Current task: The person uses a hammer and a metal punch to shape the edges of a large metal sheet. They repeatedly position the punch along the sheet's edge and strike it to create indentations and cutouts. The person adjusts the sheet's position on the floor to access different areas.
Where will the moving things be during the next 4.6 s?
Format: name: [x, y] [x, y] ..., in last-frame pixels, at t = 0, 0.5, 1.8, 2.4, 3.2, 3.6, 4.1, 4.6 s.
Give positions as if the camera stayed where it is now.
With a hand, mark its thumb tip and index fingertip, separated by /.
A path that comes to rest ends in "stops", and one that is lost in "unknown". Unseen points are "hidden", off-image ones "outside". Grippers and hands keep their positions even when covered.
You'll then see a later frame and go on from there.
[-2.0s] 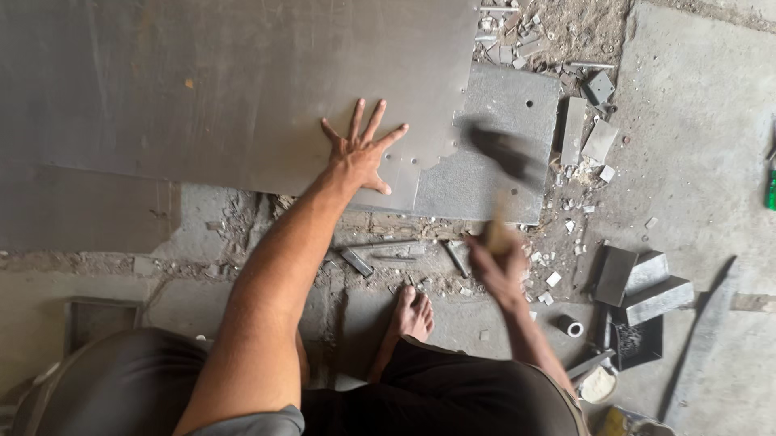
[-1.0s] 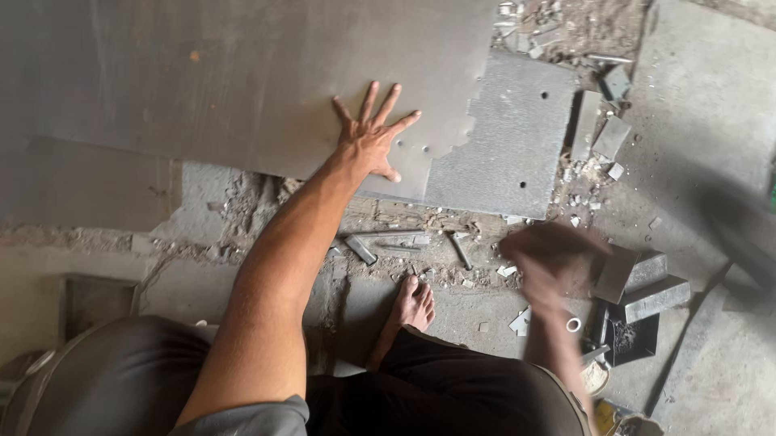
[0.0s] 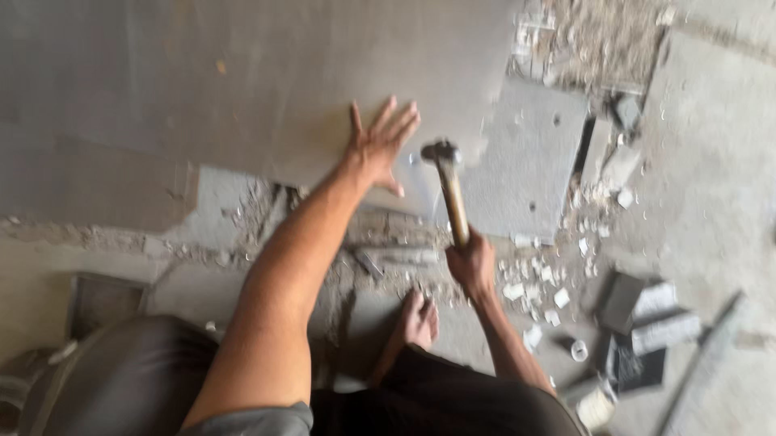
ball-peen hammer with wooden handle: [451, 194] [511, 219] [520, 237] stops
large notched metal sheet: [261, 91] [261, 91] [261, 91] [261, 91] [288, 11] outside outside outside
long steel punch: [394, 248] [394, 248] [423, 240] [183, 190] [324, 201] [317, 183] outside outside
left hand: [396, 201]/[413, 116] [394, 196]/[412, 109] [399, 241]/[393, 231] [256, 262]/[253, 247] [291, 206]/[318, 163] [293, 165]/[319, 145] outside outside
right hand: [454, 245]/[460, 217] [487, 239]/[489, 243] [501, 331]/[510, 324] [482, 342]/[503, 335] [479, 352]/[502, 345] [487, 351]/[509, 345] [494, 357]/[514, 353] [515, 199]/[518, 192]

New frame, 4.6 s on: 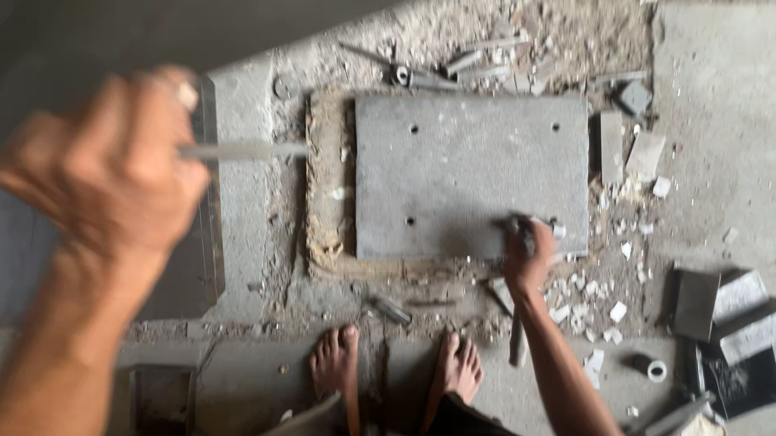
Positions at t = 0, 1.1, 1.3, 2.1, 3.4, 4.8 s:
ball-peen hammer with wooden handle: [519, 297] [519, 297] [519, 297] [519, 297] [520, 225] [611, 261]
large notched metal sheet: [121, 34] outside outside [316, 155] [277, 167] [277, 167]
long steel punch: [206, 151] [296, 224] [291, 243] [272, 248] [369, 169] [451, 186]
left hand: [151, 87]/[161, 96] [286, 204]/[291, 181] [277, 213]/[286, 193] [275, 217]/[280, 212] [385, 171]/[380, 162] [448, 189]/[454, 188]
right hand: [513, 226]/[513, 219] [419, 154]/[419, 142] [431, 213]/[433, 201] [502, 114]/[491, 128] [511, 244]/[520, 232] [560, 312]/[564, 294]

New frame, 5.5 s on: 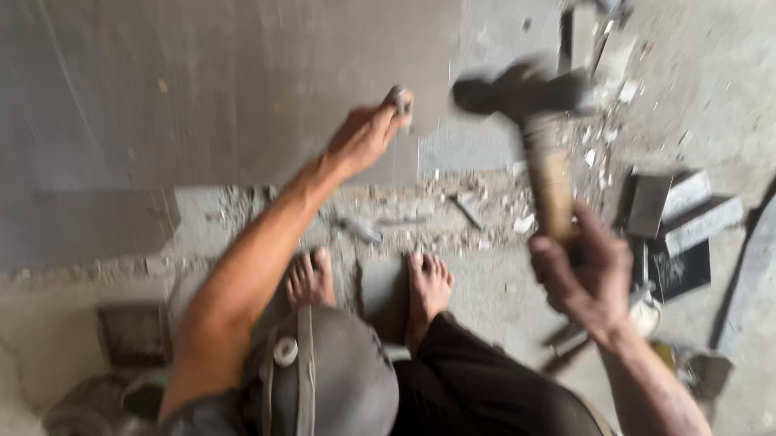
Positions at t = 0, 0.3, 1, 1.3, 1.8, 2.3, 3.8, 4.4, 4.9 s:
ball-peen hammer with wooden handle: [543, 157] [732, 241] [510, 154] [694, 198] [481, 268] [474, 278] [474, 278] [460, 289] [454, 161]
large notched metal sheet: [218, 91] [218, 91] [218, 91] [218, 91] [218, 91] [209, 66] [578, 58] [582, 85] [583, 76]
long steel punch: [401, 109] [408, 110] [380, 103] [402, 113] [149, 139] [112, 216] [323, 92] [372, 76] [367, 63]
left hand: [404, 118]/[401, 113] [400, 107]/[388, 129] [387, 109]/[386, 103] [396, 116]/[394, 117] [185, 153]/[176, 144] [137, 205]/[143, 209] [338, 110]/[332, 113] [386, 100]/[364, 99] [374, 92]/[347, 87]
right hand: [538, 242]/[548, 212] [582, 262]/[576, 249] [525, 232]/[542, 184] [553, 257]/[590, 222] [477, 295]/[469, 282] [400, 165]/[399, 173] [472, 281]/[487, 271] [439, 314]/[446, 309] [447, 194]/[448, 195]

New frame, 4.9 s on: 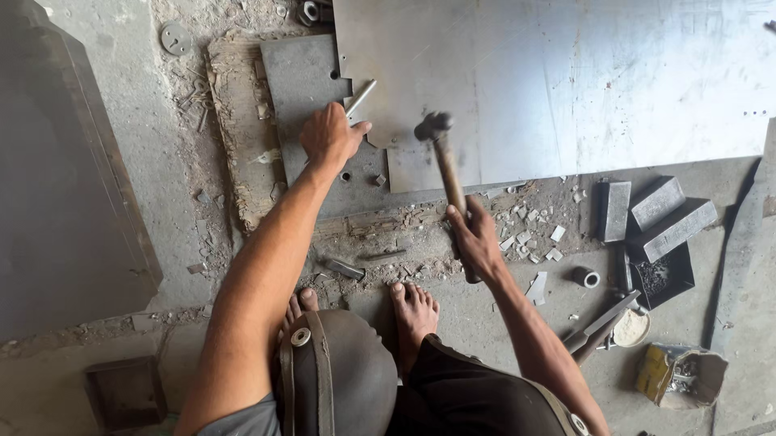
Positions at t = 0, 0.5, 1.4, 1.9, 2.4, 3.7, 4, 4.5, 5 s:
ball-peen hammer with wooden handle: [450, 182] [453, 183] [423, 179] [438, 178] [429, 178] [536, 339] [533, 333] [548, 334] [562, 329]
large notched metal sheet: [558, 87] [551, 96] [543, 93] [542, 88] [560, 82] [517, 121] [504, 138] [498, 149] [503, 143]
long steel punch: [358, 101] [366, 106] [367, 109] [364, 109] [365, 116] [333, 134] [368, 108] [354, 109] [324, 147]
left hand: [368, 125]/[342, 124] [375, 129]/[349, 129] [376, 128]/[349, 127] [372, 127]/[346, 125] [374, 132]/[346, 124] [341, 144]/[343, 155] [366, 133]/[365, 150] [359, 134]/[359, 153] [333, 160]/[335, 171]
right hand: [450, 211]/[451, 211] [454, 222]/[457, 226] [430, 210]/[439, 224] [440, 207]/[449, 217] [436, 208]/[443, 209] [488, 313]/[492, 304] [491, 310]/[494, 302] [502, 306]/[504, 299] [506, 303]/[506, 297]

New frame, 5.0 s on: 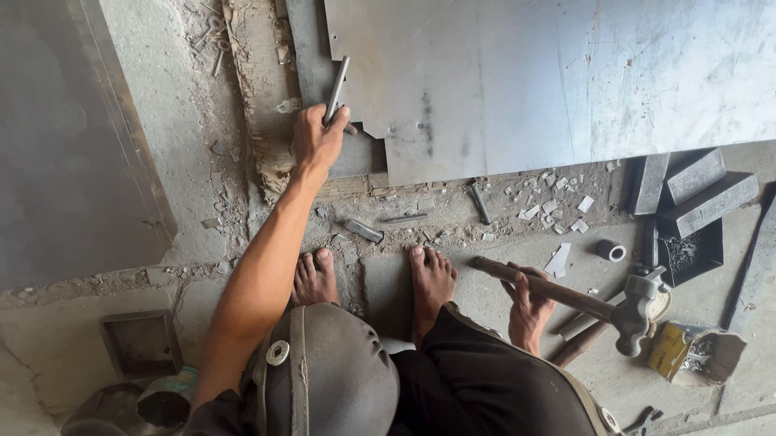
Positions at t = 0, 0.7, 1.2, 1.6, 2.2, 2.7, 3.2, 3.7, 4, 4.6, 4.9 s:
ball-peen hammer with wooden handle: [588, 303] [537, 256] [525, 250] [611, 259] [690, 231] [532, 180] [483, 153] [512, 211] [493, 164] [474, 295] [474, 295]
large notched metal sheet: [552, 82] [561, 74] [568, 78] [585, 57] [585, 57] [585, 57] [585, 57] [585, 57] [585, 57] [585, 57] [510, 15]
long steel punch: [336, 92] [359, 80] [370, 78] [430, 113] [420, 125] [412, 93] [416, 110] [407, 107] [410, 110] [531, 278] [501, 293]
left hand: [345, 108]/[347, 121] [373, 90]/[351, 62] [384, 85]/[378, 67] [420, 126]/[426, 91] [416, 128]/[421, 122] [415, 101]/[415, 104] [409, 113]/[418, 101] [398, 104]/[402, 106] [398, 113]/[403, 100] [454, 217]/[463, 195] [397, 183]/[418, 156]
right hand: [520, 272]/[520, 266] [508, 286]/[512, 279] [503, 285]/[505, 277] [560, 293]/[566, 273] [582, 285]/[575, 260] [522, 249]/[521, 244] [515, 234]/[521, 236] [502, 263]/[511, 260] [501, 233]/[517, 224] [528, 297]/[518, 274] [498, 296]/[500, 295]

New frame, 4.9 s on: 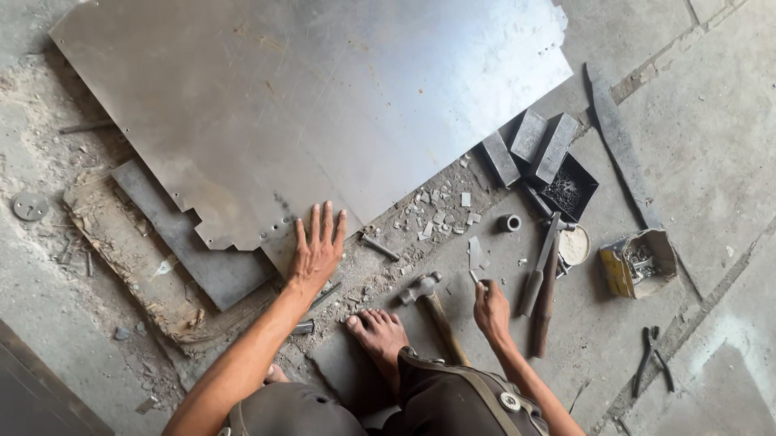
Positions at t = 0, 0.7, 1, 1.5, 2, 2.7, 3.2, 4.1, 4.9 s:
large notched metal sheet: [303, 97] [331, 81] [171, 57] outside outside [68, 285] [137, 260] [156, 272] [156, 272]
long steel punch: [475, 280] [418, 283] [418, 283] [418, 283] [418, 283] [418, 283] [418, 283] [493, 203] [245, 225]
small hollow metal die: hidden hidden hidden [249, 218] [249, 218] [355, 205] [482, 239] [506, 230] hidden
left hand: [335, 240]/[338, 210] [288, 236]/[293, 207] [258, 228]/[247, 196] [182, 266]/[193, 256] [148, 332]/[153, 332] [233, 257]/[225, 259] [272, 253]/[279, 256] [282, 237]/[260, 209] [303, 236]/[247, 180]
right hand: [479, 283]/[482, 281] [435, 141]/[449, 138] [316, 83]/[302, 77] outside [310, 200]/[296, 188] [374, 188]/[369, 181] [485, 233]/[485, 225] [498, 235]/[502, 230] [306, 193]/[304, 191]

